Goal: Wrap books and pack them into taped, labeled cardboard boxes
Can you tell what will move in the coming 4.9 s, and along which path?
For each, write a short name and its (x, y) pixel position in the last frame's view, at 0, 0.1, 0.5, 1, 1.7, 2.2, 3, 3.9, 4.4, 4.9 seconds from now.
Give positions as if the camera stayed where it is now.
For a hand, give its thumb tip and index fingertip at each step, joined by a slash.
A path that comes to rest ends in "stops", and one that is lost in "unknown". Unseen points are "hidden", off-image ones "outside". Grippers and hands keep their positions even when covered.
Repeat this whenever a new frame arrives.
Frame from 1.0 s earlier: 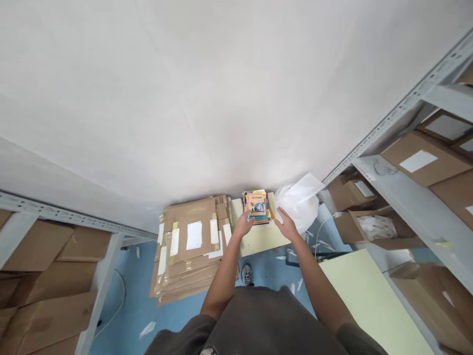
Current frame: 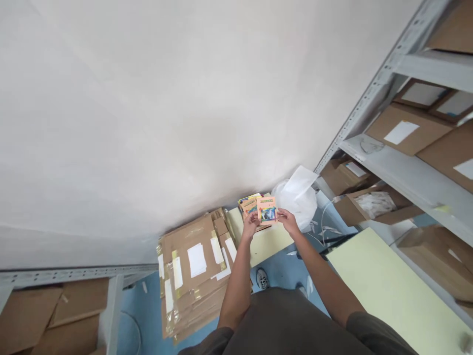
small orange picture book: (267, 210) (276, 210) (351, 235) outside outside outside (450, 279) (375, 241) (370, 236) (370, 236)
left hand: (262, 219)/(260, 214) (271, 219)/(269, 214) (341, 239)/(336, 228) outside/(464, 288) outside outside (434, 273)/(431, 264) (362, 247)/(360, 239) (374, 239)/(373, 230) (443, 255)/(445, 246)
right hand: (277, 215)/(276, 208) (286, 217)/(284, 211) (365, 247)/(360, 240) outside outside outside (469, 297)/(461, 293) (381, 251)/(375, 248) (400, 253)/(398, 250) outside

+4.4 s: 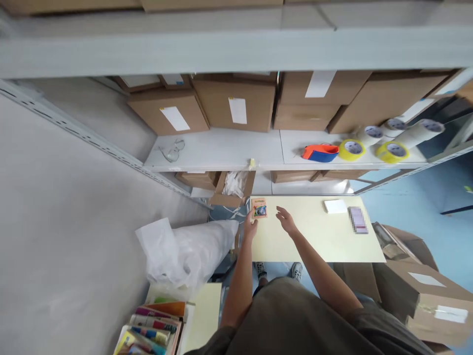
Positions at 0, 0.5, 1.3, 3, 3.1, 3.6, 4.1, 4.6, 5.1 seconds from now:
orange and blue tape dispenser: (320, 153) (320, 153) (310, 152) hidden (336, 228) (344, 237) stops
left hand: (259, 218)/(255, 209) (284, 202)/(281, 190) (296, 191)/(289, 183) (323, 243)/(318, 234) (325, 246)/(319, 236) (280, 325)/(272, 313) outside outside outside
right hand: (275, 214)/(275, 208) (315, 205)/(313, 196) (319, 159)/(314, 153) unknown

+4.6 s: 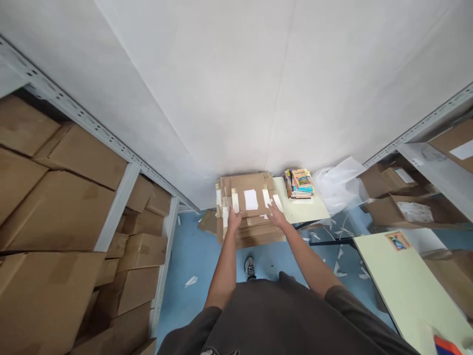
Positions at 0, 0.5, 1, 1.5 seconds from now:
small cardboard box with white label: (251, 198) (237, 203) (255, 192) (344, 205)
left hand: (245, 213)/(237, 205) (227, 213)/(224, 212) (239, 209)/(237, 202) (322, 212)/(316, 197)
right hand: (269, 216)/(267, 205) (250, 219)/(248, 209) (273, 208)/(272, 201) (368, 235)/(365, 225)

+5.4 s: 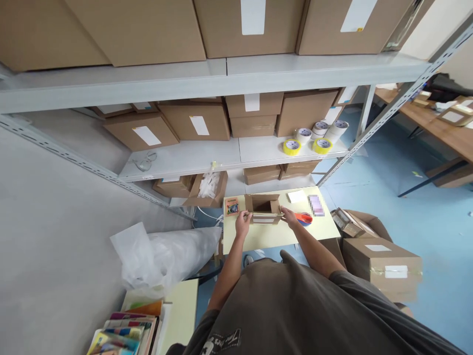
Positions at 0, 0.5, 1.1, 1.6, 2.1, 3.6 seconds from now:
orange and blue tape dispenser: (303, 219) (303, 219) (303, 219) (303, 219) (303, 219) (294, 209)
left hand: (250, 214)/(249, 214) (250, 212)/(243, 203) (253, 212)/(253, 205) (252, 205)/(246, 201) (254, 208)/(250, 204) unknown

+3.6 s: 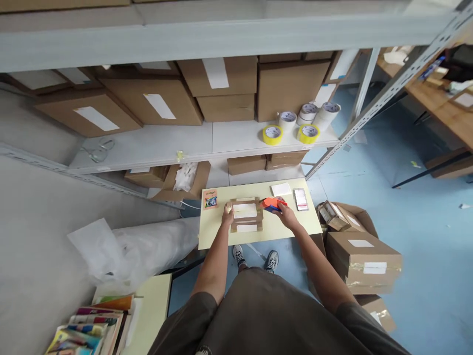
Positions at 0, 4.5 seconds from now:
orange and blue tape dispenser: (273, 205) (258, 210)
right hand: (274, 211)/(275, 208) (262, 211)/(264, 210)

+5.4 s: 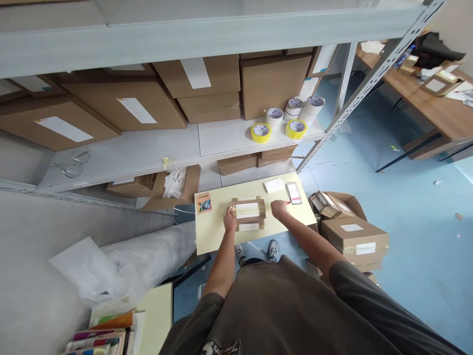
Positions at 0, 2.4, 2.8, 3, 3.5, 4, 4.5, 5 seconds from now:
small cardboard box with white label: (248, 213) (245, 206) (244, 207) (246, 207) (245, 207) (246, 188) (247, 189) (253, 191)
left hand: (232, 209)/(231, 207) (231, 219)/(224, 208) (239, 217)/(243, 212) (237, 224)/(235, 207) (238, 223)/(236, 220) (243, 199)/(239, 198) (230, 207)/(225, 198) (182, 248)/(168, 244)
right hand: (270, 212)/(272, 208) (261, 209)/(259, 204) (249, 213)/(246, 207) (254, 217)/(253, 203) (253, 219)/(256, 195) (255, 199)/(255, 178) (256, 194)/(252, 185) (213, 221)/(207, 213)

